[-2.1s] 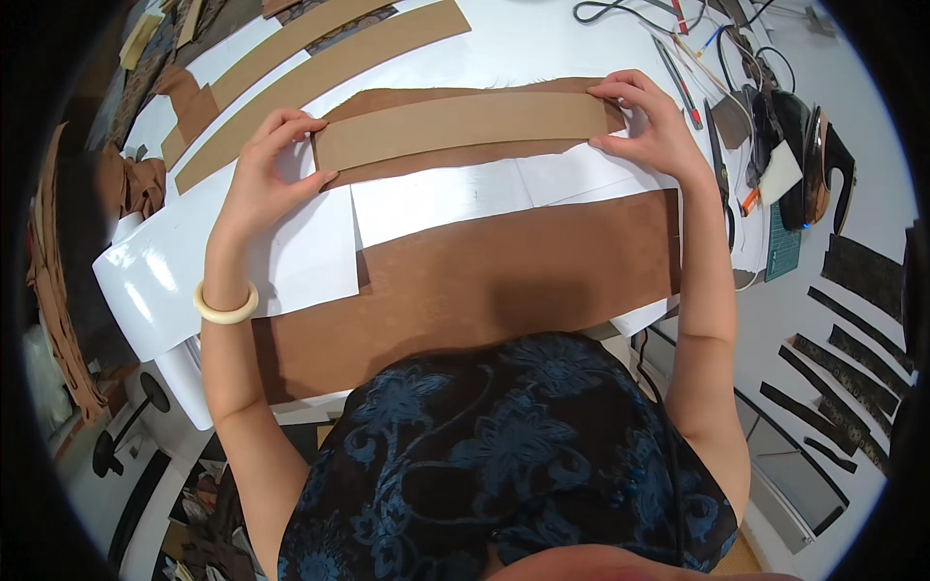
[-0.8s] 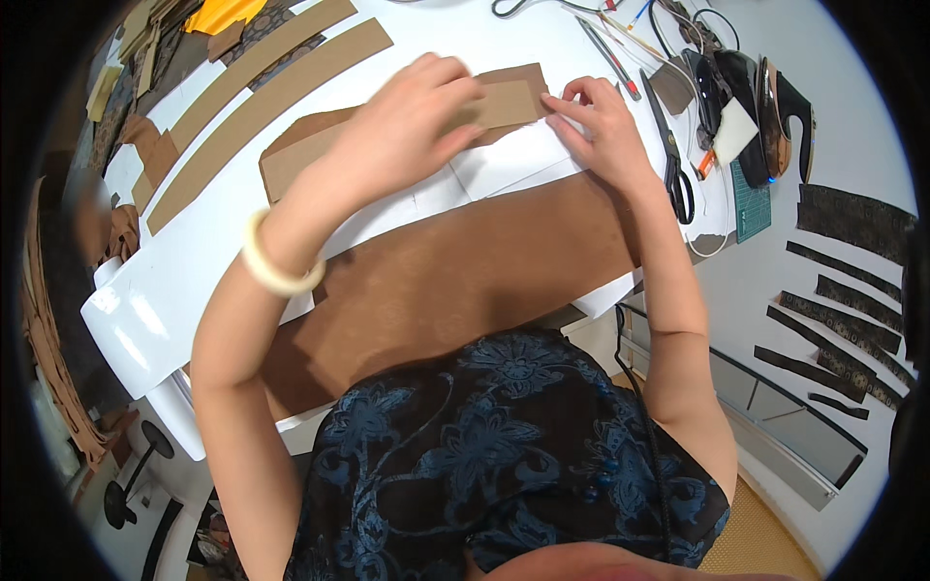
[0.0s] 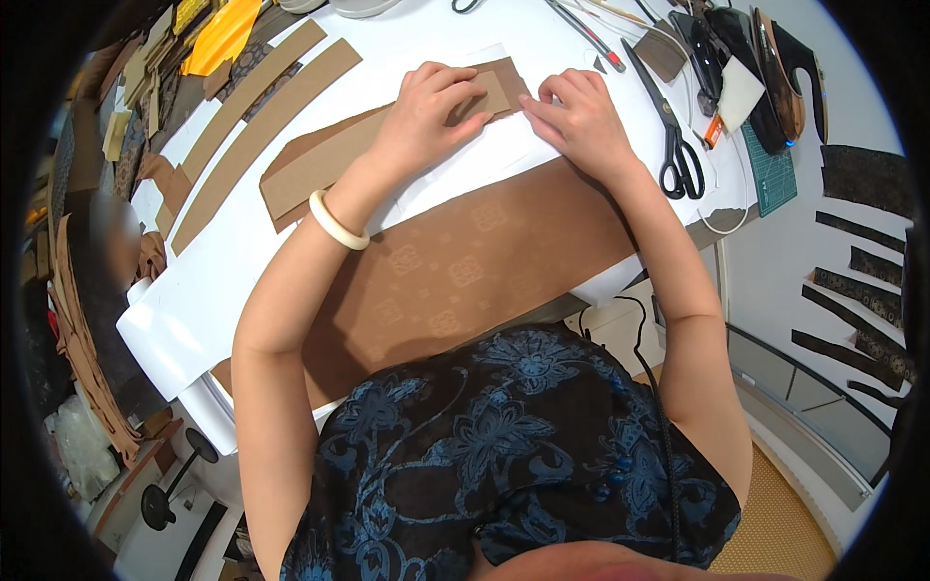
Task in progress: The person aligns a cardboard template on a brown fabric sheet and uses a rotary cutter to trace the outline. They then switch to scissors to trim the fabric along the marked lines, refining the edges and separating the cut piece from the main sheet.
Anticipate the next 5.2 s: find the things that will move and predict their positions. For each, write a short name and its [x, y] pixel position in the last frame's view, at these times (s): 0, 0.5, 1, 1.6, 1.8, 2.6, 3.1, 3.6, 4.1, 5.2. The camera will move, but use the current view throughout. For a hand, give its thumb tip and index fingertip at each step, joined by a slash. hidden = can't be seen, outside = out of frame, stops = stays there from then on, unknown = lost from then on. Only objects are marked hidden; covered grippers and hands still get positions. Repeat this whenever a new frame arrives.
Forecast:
tan cardboard template strip: [363, 139] [364, 140] [365, 140] [372, 144] [372, 144] [389, 128] stops
left hand: [483, 119]/[480, 94] [485, 120]/[481, 96] [481, 129]/[480, 102] [461, 130]/[467, 113] [459, 128]/[466, 112] [476, 166]/[458, 120] [256, 213]/[241, 183] [285, 208]/[261, 173] [287, 214]/[261, 175] [279, 211]/[260, 178]
right hand: [535, 112]/[527, 101] [521, 131]/[512, 119] [520, 130]/[513, 119] [524, 132]/[514, 119] [522, 133]/[513, 120] [498, 125]/[494, 114] [525, 62]/[519, 47] [510, 108]/[501, 76] [513, 107]/[504, 79] [523, 73]/[519, 58]

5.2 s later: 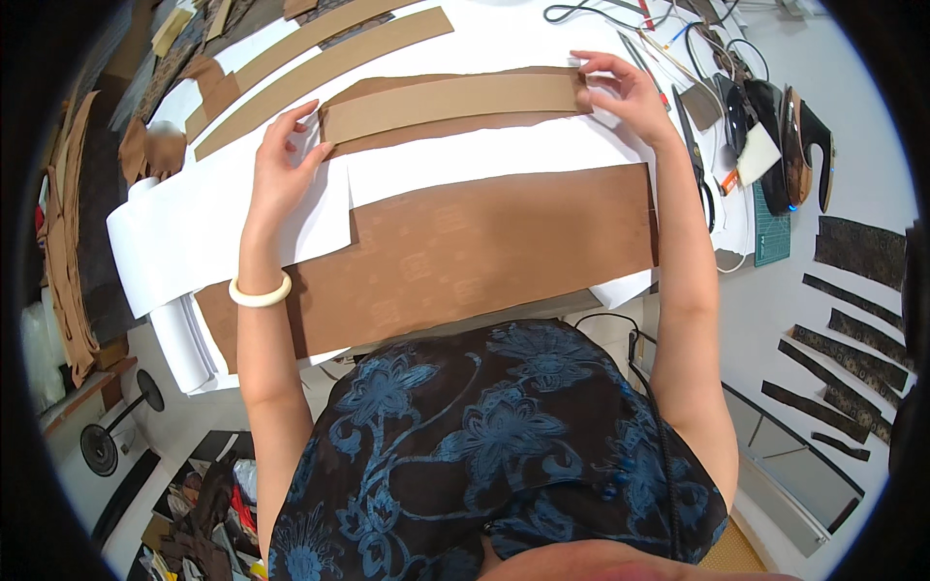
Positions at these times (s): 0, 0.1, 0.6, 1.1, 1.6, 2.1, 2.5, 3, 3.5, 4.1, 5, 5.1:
black tailor's scissors: [695, 155] [695, 155] [695, 155] [695, 155] [695, 155] [695, 155] [697, 164] [697, 182] [620, 180] [683, 165] [677, 158] [677, 158]
left hand: [323, 145]/[318, 106] [311, 134]/[309, 102] [327, 138]/[328, 110] [306, 151]/[297, 122] [323, 161]/[311, 129] [475, 110]/[483, 87] [576, 69]/[589, 68] [575, 74]/[576, 75] [580, 74]/[585, 71] [493, 32]/[500, 22] [315, 142]/[316, 115] [315, 142]/[316, 116]
right hand: [589, 88]/[589, 75] [631, 61]/[627, 53] [677, 123]/[673, 119] [578, 75]/[585, 73] [577, 70]/[587, 75] [687, 139]/[690, 133] [685, 204]/[701, 188] [678, 231]/[687, 223] [631, 252]/[632, 252] [675, 210]/[693, 198] [580, 76]/[589, 85] [581, 76]/[590, 85]

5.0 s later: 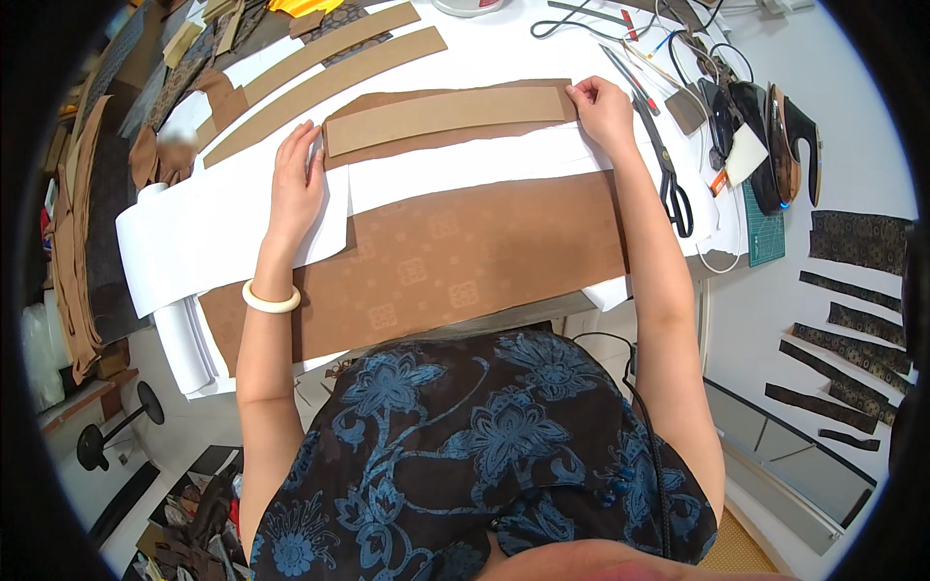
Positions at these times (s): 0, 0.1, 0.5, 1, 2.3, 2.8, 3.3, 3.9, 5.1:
tan cardboard template strip: [446, 112] [448, 112] [454, 111] [457, 111] [451, 110] [503, 109] stops
small brown fabric piece: [450, 138] [450, 138] [450, 138] [450, 138] [450, 138] [450, 138] [472, 130] [492, 133] [491, 135]
black tailor's scissors: [664, 161] [664, 161] [664, 161] [664, 161] [664, 161] [664, 161] [665, 165] [639, 193] [600, 176]
left hand: [319, 153]/[320, 129] [318, 154]/[319, 129] [321, 154]/[320, 131] [321, 148]/[317, 120] [340, 159]/[324, 119] [351, 131]/[339, 94] [552, 77]/[549, 74] [578, 101]/[579, 97] [582, 92]/[588, 89]
right hand: [568, 88]/[577, 97] [569, 89]/[578, 97] [572, 89]/[581, 98] [570, 89]/[572, 80] [560, 123]/[552, 87] [668, 102]/[665, 92] [657, 211]/[677, 182] [646, 240]/[631, 240] [609, 220]/[601, 229]

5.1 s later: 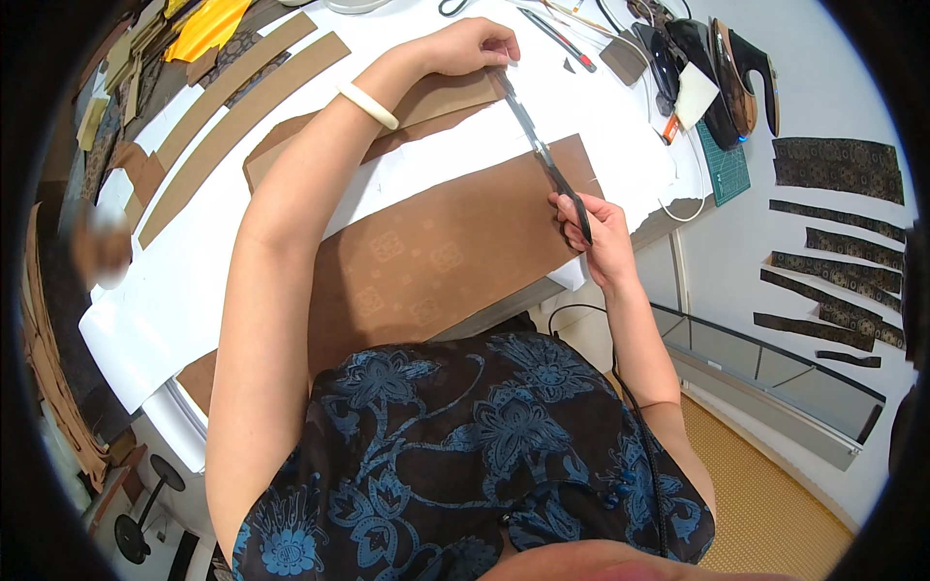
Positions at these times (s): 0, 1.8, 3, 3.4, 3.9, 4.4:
small brown fabric piece: [418, 129] [411, 132] [409, 132] [411, 132] [372, 139] [372, 139]
black tailor's scissors: [542, 153] [542, 149] [535, 128] [532, 133] [605, 118] [630, 121]
left hand: [507, 63]/[512, 59] [475, 54]/[472, 47] [475, 55]/[471, 50] [474, 56]/[471, 52] [497, 56]/[483, 51] [587, 287]/[611, 261]
right hand: [561, 198]/[554, 207] [555, 190]/[548, 202] [545, 160]/[545, 186] [539, 165]/[531, 177] [612, 166]/[599, 178] [639, 179]/[655, 156]

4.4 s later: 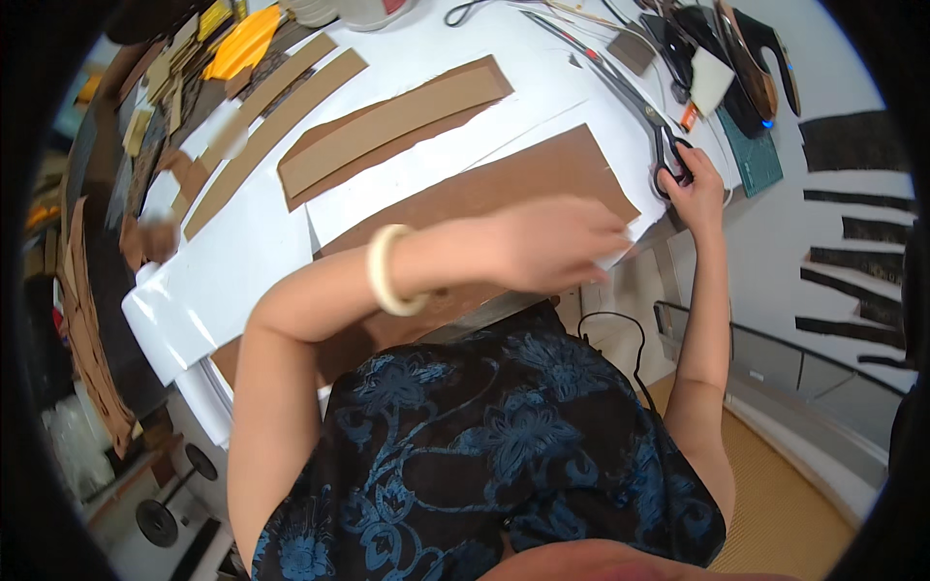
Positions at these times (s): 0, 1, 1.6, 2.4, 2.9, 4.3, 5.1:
tan cardboard template strip: [392, 118] [392, 118] [392, 118] [367, 125] [368, 55] [375, 49] [375, 49]
black tailor's scissors: [650, 113] [590, 100] stops
left hand: [601, 275]/[627, 248] [274, 221]/[274, 204] [313, 224]/[308, 205] [370, 209]/[354, 182] [365, 210]/[351, 182] [459, 160]/[438, 99] [477, 163]/[464, 97]
right hand: [663, 171]/[677, 147] [662, 96]/[661, 87] [510, 70]/[501, 59] [438, 106]/[424, 79] [441, 30]/[434, 4] [514, 105]/[499, 94] [614, 98]/[612, 82]

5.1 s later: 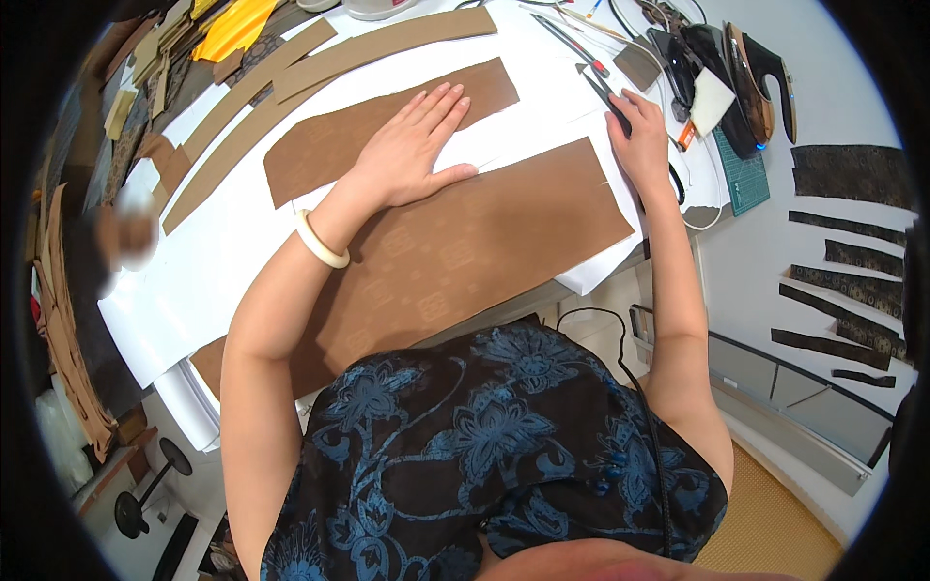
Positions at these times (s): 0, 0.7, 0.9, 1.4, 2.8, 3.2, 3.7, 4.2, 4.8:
black and copper clothes iron: [757, 81] [775, 88] [762, 61] [776, 25] [768, 77] stops
yellow-handled mini iron: hidden hidden hidden hidden outside outside [532, 70] [533, 69] [539, 61]
right hand: [613, 110]/[613, 94] [781, 80]/[800, 92] [774, 54]/[796, 63] [789, 27]/[805, 39] outside outside [552, 70]/[562, 65] [551, 67]/[561, 67] [559, 58]/[567, 56]

